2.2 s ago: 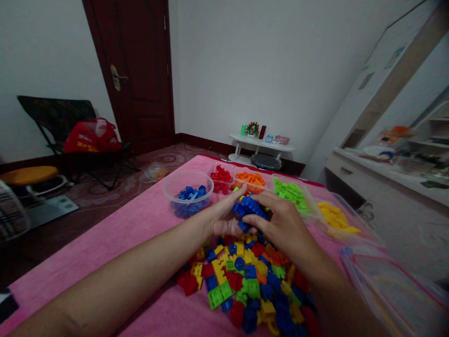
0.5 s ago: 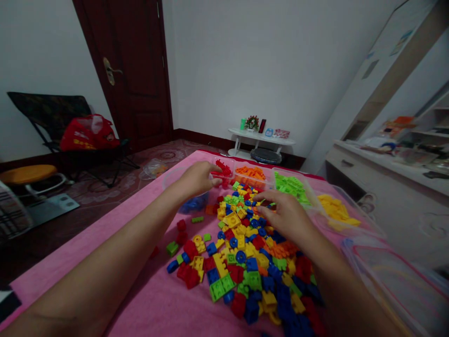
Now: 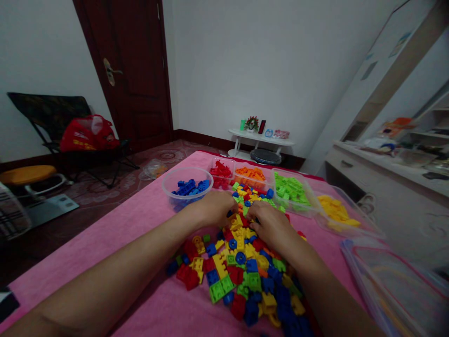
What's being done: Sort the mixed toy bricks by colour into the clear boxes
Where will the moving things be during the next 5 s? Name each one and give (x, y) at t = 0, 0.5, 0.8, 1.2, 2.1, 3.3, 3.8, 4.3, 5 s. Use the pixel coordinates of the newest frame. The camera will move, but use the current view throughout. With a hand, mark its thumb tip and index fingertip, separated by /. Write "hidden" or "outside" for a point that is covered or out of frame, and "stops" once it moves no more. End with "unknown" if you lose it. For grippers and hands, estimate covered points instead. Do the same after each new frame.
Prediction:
handful of yellow bricks: hidden hidden (230, 219) (236, 226) (255, 202) hidden hidden hidden hidden
handful of orange bricks: (283, 250) (283, 250) (283, 250) (283, 250) (283, 250) (283, 250) (283, 250) (264, 234) (245, 218)
pile of mixed toy bricks: (249, 256) (249, 256) (249, 256) (249, 256) (249, 256) (249, 256) (260, 256) (255, 251) (248, 259)
left hand: (228, 222)/(236, 214) (228, 211)/(234, 213) (221, 219)/(231, 212) (227, 224)/(233, 217) (247, 197)/(252, 195) (267, 225)/(271, 217) (283, 328)/(303, 278) (257, 223)/(261, 216) (237, 214)/(245, 211)
right hand: (255, 223)/(249, 222) (265, 198)/(259, 192) (245, 214)/(245, 212) (242, 235)/(239, 229) (265, 188)/(250, 197) unknown

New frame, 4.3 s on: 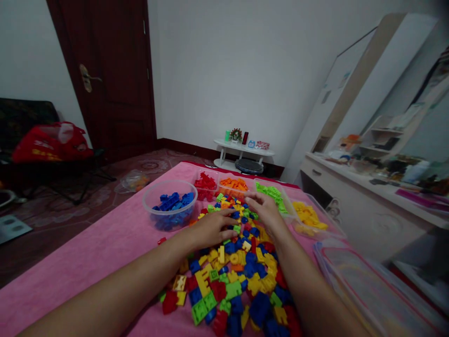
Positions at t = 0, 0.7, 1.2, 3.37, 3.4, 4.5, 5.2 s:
handful of orange bricks: (246, 246) (228, 230) (230, 237) (221, 210) (221, 210) (232, 210) (261, 189)
left hand: (239, 234)/(243, 226) (220, 226)/(227, 222) (218, 232)/(226, 226) (224, 203)/(223, 202) (224, 203)/(223, 202) (240, 215)/(245, 205) (230, 209)/(238, 205)
right hand: (245, 198)/(243, 196) (237, 231)/(236, 230) (236, 244)/(234, 236) (240, 235)/(235, 226) (241, 236)/(236, 227) (243, 206)/(228, 209) (273, 181)/(256, 179)

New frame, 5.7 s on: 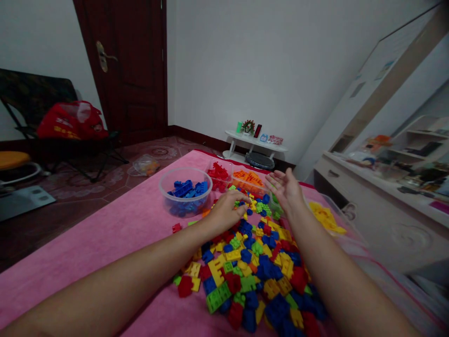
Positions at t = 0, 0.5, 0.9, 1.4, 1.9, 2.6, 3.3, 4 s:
left hand: (245, 207)/(251, 204) (245, 224)/(250, 218) (243, 224)/(247, 223) (243, 226)/(252, 217) (242, 224)/(248, 223) (242, 225)/(247, 224) (243, 225)/(247, 224) (249, 217)/(254, 211)
right hand: (288, 168)/(276, 172) (267, 215)/(256, 202) (270, 215)/(259, 205) (267, 216)/(255, 207) (274, 214)/(261, 207) (267, 209)/(258, 203) (269, 219)/(254, 205) (269, 210)/(262, 206)

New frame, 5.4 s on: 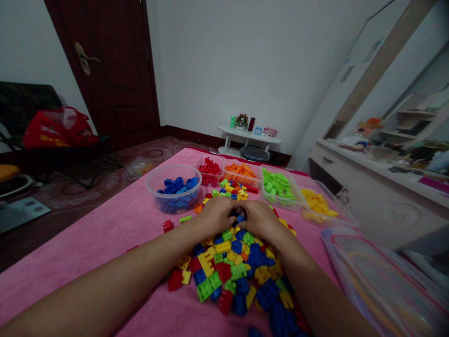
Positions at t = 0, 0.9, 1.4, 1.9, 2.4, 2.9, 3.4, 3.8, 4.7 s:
handful of blue bricks: (239, 216) (229, 203) (181, 163) hidden hidden hidden hidden hidden hidden
handful of blue bricks: hidden hidden hidden hidden hidden hidden (243, 229) (242, 228) (225, 205)
left hand: (234, 219)/(239, 214) (242, 183)/(245, 193) (191, 167)/(189, 162) (237, 225)/(248, 227) (237, 238)/(253, 229) (239, 238)/(253, 221) (242, 239)/(255, 227) (238, 234)/(249, 227) (233, 186)/(238, 194)
right hand: (240, 224)/(238, 213) (239, 191)/(239, 192) (258, 209)/(256, 209) (263, 236)/(261, 226) (261, 235)/(258, 231) (267, 231)/(266, 227) (263, 225)/(261, 221) (264, 222)/(262, 218) (241, 195)/(243, 193)

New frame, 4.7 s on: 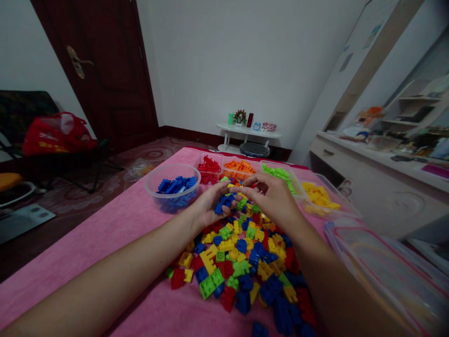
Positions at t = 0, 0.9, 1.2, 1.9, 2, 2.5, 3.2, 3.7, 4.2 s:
handful of blue bricks: (224, 202) (225, 199) (221, 205) (191, 167) (176, 159) hidden hidden hidden hidden
handful of green bricks: hidden hidden hidden hidden hidden hidden (244, 200) (245, 188) (291, 170)
left hand: (232, 183)/(238, 191) (237, 207)/(233, 212) (235, 190)/(236, 196) (203, 157)/(202, 161) (190, 159)/(188, 162) (227, 200)/(230, 197) (229, 204)/(231, 200) (242, 188)/(247, 180) (239, 193)/(246, 189)
right hand: (240, 191)/(242, 189) (253, 224)/(249, 223) (252, 222)/(252, 223) (258, 179)/(256, 181) (261, 178)/(259, 181) (263, 213)/(250, 203) (246, 204)/(247, 197) (249, 178)/(241, 181) (285, 160)/(286, 166)

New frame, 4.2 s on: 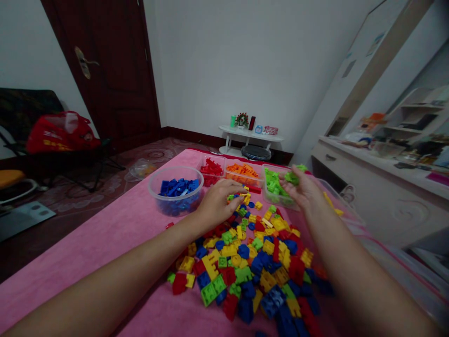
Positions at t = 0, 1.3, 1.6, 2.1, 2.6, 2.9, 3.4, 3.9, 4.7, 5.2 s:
handful of green bricks: hidden (270, 209) (262, 192) (263, 193) (245, 197) (245, 204) (292, 182) hidden hidden hidden
left hand: (241, 198)/(248, 194) (231, 209)/(232, 209) (234, 213)/(234, 211) (232, 212)/(234, 211) (248, 199)/(254, 190) (248, 206)/(258, 208) (228, 187)/(236, 183) (225, 206)/(227, 196) (223, 204)/(224, 193) (225, 205)/(227, 198)
right hand: (288, 166)/(288, 172) (271, 214)/(270, 209) (257, 197)/(258, 194) (262, 182)/(259, 185) (260, 183)/(244, 191) (255, 186)/(246, 195) (293, 173)/(290, 174) (243, 183)/(238, 182) (240, 198)/(233, 198) (249, 191)/(240, 189)

